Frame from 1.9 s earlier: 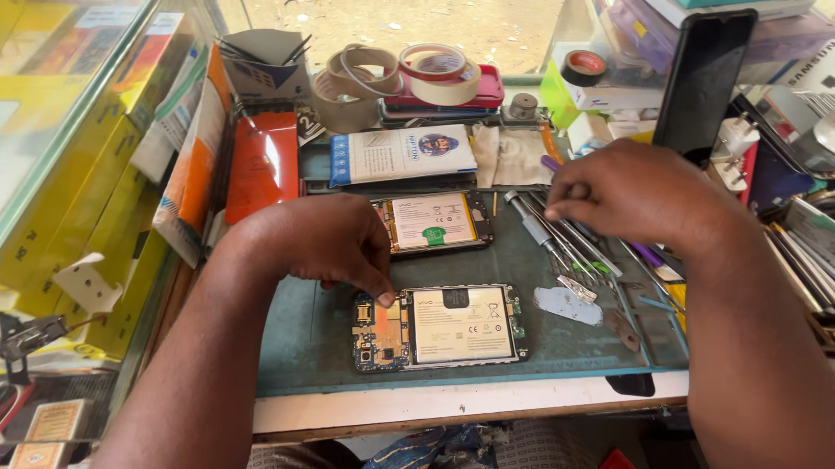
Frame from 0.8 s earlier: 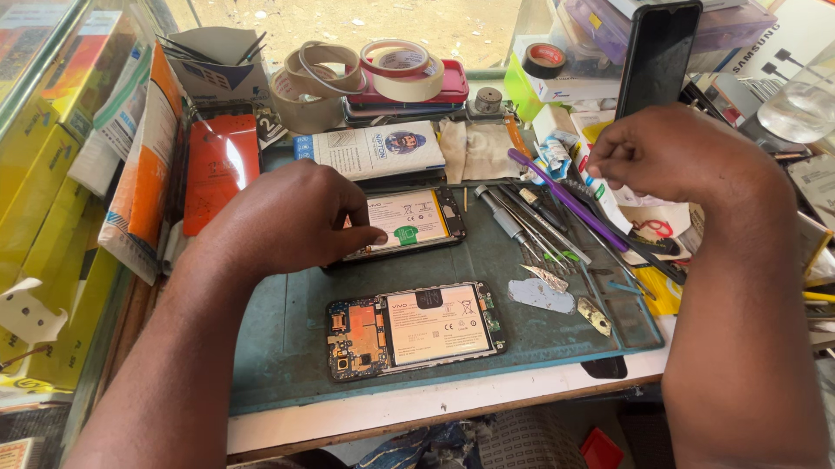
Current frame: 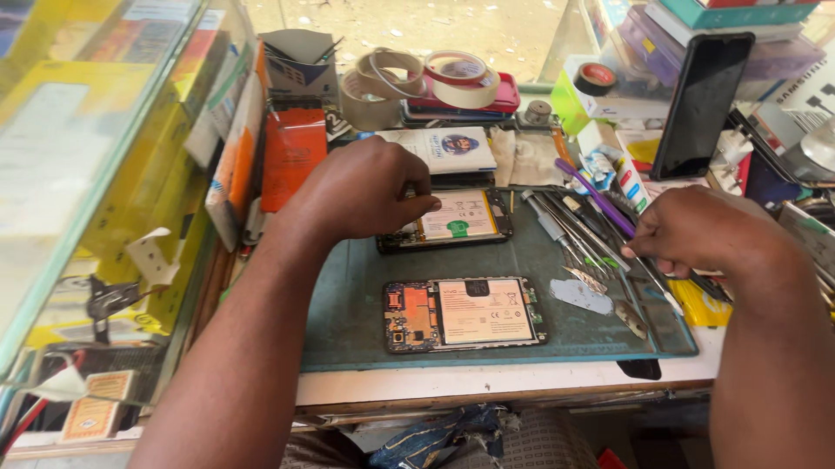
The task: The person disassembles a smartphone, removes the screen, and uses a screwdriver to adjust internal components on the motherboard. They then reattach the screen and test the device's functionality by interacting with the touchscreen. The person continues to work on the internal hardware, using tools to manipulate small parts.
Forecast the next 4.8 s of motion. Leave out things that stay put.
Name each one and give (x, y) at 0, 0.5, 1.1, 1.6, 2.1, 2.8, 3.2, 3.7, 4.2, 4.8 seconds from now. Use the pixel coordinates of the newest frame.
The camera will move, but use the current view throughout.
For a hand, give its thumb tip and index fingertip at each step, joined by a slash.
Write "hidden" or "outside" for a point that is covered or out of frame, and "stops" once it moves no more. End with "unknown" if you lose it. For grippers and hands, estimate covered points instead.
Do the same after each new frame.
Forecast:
thin metal spudger: (650, 271) (679, 134) (499, 220) (490, 234) (490, 236) (495, 251) (499, 260) stops
left hand: (427, 206)/(414, 200) (415, 191)/(403, 185) (415, 173)/(406, 165) (421, 177)/(411, 169) (420, 175)/(410, 169) (422, 181)/(416, 175) unknown
right hand: (631, 251)/(648, 258) (636, 169)/(637, 164) (465, 237)/(452, 235) (447, 262)/(431, 258) (450, 263)/(433, 260) (457, 296)/(446, 286) (456, 303)/(441, 291) stops

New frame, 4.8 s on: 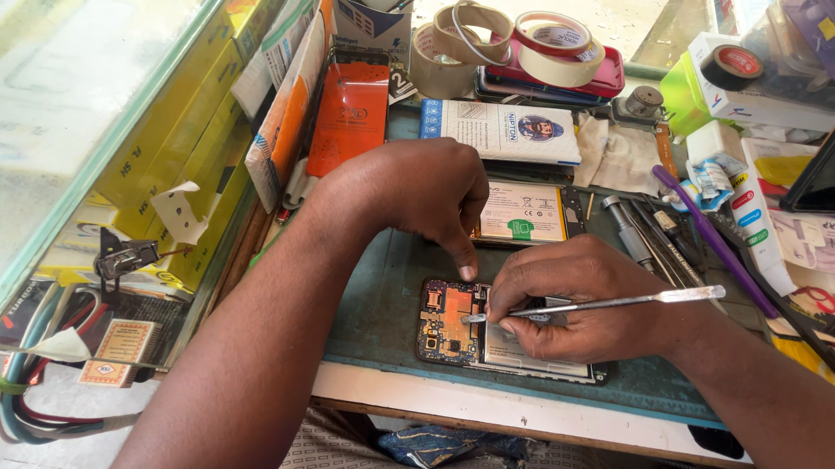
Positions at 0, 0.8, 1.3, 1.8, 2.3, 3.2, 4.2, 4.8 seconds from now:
thin metal spudger: (594, 305) (548, 357) (557, 335) (603, 283) (608, 298) (606, 308) stops
opened smartphone with copper-shielded motherboard: (509, 331) (506, 335) (515, 317) (532, 314) stops
left hand: (463, 278)/(453, 232) (448, 265)/(439, 230) (449, 265)/(440, 228) (444, 265)/(436, 226) (440, 272)/(428, 227) (437, 297)/(422, 287) (441, 302)/(419, 288) (444, 300)/(421, 283)
right hand: (517, 333)/(502, 316) (498, 407)/(482, 363) (511, 374)/(503, 340) (529, 286)/(495, 256) (525, 307)/(502, 289) (532, 318)/(509, 306) (543, 324)/(511, 312) (535, 331)/(515, 318)

